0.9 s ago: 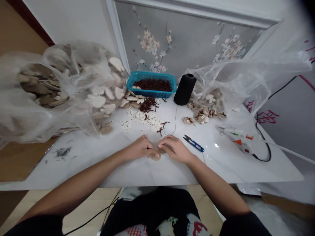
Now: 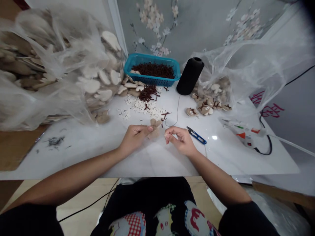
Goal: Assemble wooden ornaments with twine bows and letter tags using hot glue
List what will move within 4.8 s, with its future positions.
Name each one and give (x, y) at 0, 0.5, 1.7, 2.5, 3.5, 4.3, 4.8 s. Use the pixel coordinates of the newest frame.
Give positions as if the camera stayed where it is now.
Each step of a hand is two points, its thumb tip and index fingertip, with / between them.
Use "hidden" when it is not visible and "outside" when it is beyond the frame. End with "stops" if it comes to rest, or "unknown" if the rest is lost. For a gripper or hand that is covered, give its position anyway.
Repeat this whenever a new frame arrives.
tan bunny-shaped ornament: (155, 128) (160, 133) (160, 130) (162, 132) (163, 133) (161, 130) (162, 130)
white hot glue gun: (246, 132) (246, 132) (251, 134) (195, 139) (195, 141) (200, 144) (198, 143)
left hand: (154, 127)/(146, 139) (160, 138)/(147, 144) (163, 136)/(154, 144) (164, 138)/(153, 147) (164, 138)/(154, 146) (162, 134)/(153, 145) (162, 133)/(153, 144)
right hand: (166, 135)/(166, 140) (162, 135)/(162, 139) (237, 133)/(238, 142) (186, 145)/(192, 155) (187, 145)/(194, 157) (190, 148)/(195, 158) (190, 148)/(193, 157)

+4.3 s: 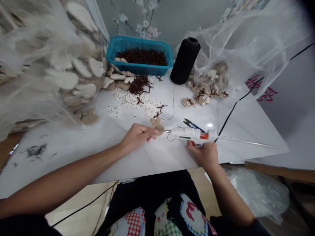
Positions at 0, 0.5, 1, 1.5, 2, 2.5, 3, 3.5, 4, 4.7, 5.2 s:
tan bunny-shaped ornament: (157, 126) (158, 126) (158, 125) (156, 124) (157, 127) (120, 105) (118, 115) (120, 118) stops
white hot glue gun: (199, 136) (197, 136) (199, 136) (200, 137) (232, 120) (228, 125) stops
left hand: (158, 130)/(150, 142) (159, 130)/(150, 142) (159, 130)/(150, 142) (158, 127)/(154, 139) (159, 130)/(152, 143) (120, 107)/(123, 121) (116, 115)/(114, 129) (119, 116)/(118, 130) (120, 117)/(120, 130) (118, 118)/(121, 130) (119, 120)/(121, 131)
right hand: (189, 142)/(194, 150) (188, 142)/(193, 150) (190, 142)/(195, 150) (194, 140)/(198, 145) (219, 122)/(227, 128) (208, 141)/(214, 137) (133, 121)/(134, 119) (133, 117)/(133, 118) (126, 120)/(127, 120) (121, 123)/(133, 112) (119, 124)/(131, 111)

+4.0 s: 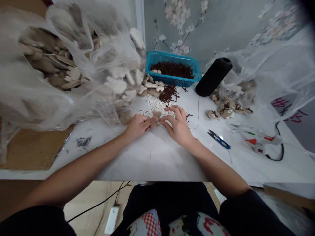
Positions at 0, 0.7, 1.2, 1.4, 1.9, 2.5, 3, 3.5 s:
tan bunny-shaped ornament: (157, 117) (157, 119) (159, 119) (158, 119) (165, 131) (167, 137) (167, 143) (165, 146)
small white letter tag: (159, 122) (159, 123) (161, 124) (160, 124) (165, 137) (166, 143) (166, 149) (164, 152)
brown twine bow: (184, 120) (184, 120) (184, 120) (184, 120) (184, 120) (182, 134) (180, 150) (179, 147)
left hand: (158, 117)/(153, 130) (158, 118)/(154, 130) (159, 121)/(155, 131) (159, 119)/(154, 131) (165, 132)/(156, 143) (168, 139)/(155, 147) (168, 144)/(154, 151) (167, 149)/(154, 155)
right hand: (162, 121)/(161, 121) (161, 123)/(167, 115) (160, 124)/(166, 113) (171, 120)/(173, 108) (190, 114)/(188, 112) (184, 133)/(184, 133) (186, 147)/(184, 146) (183, 147)/(181, 148)

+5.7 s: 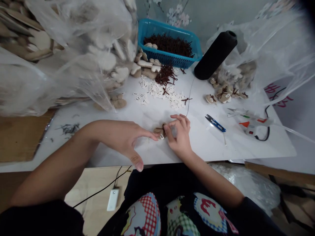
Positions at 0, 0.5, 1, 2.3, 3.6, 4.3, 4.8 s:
tan bunny-shaped ornament: (160, 132) (161, 132) hidden (163, 132) (211, 96) stops
tan bunny-shaped ornament: (118, 101) (118, 101) (118, 101) (118, 101) (112, 98) (188, 120) (183, 119)
right hand: (167, 128)/(168, 127) (173, 134)/(171, 134) (178, 133)/(182, 125) (162, 141)/(166, 109) (223, 122)/(241, 106) (238, 120)/(242, 121) (232, 128)/(239, 141)

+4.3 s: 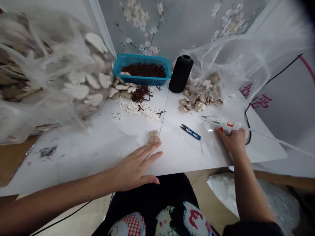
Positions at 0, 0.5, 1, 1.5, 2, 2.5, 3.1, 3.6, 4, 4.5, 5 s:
white hot glue gun: (227, 125) (221, 136) (192, 142) (185, 139) (183, 139) (183, 140) (188, 137) (184, 138) (183, 138) (192, 138) (209, 130)
left hand: (158, 182)/(162, 151) (150, 175)/(154, 151) (149, 174)/(152, 154) (149, 175)/(152, 154) (149, 175)/(151, 155) (150, 175)/(151, 155) (150, 176)/(152, 155) (150, 177)/(152, 156) (150, 177)/(152, 156) (150, 177)/(152, 156) (151, 162)/(156, 142)
right hand: (216, 129)/(223, 130) (204, 140)/(213, 152) (183, 146)/(191, 154) (180, 144)/(185, 149) (178, 144)/(184, 147) (179, 145)/(184, 147) (180, 144)/(187, 150) (179, 144)/(188, 152) (178, 145)/(186, 152) (184, 144)/(195, 156) unknown

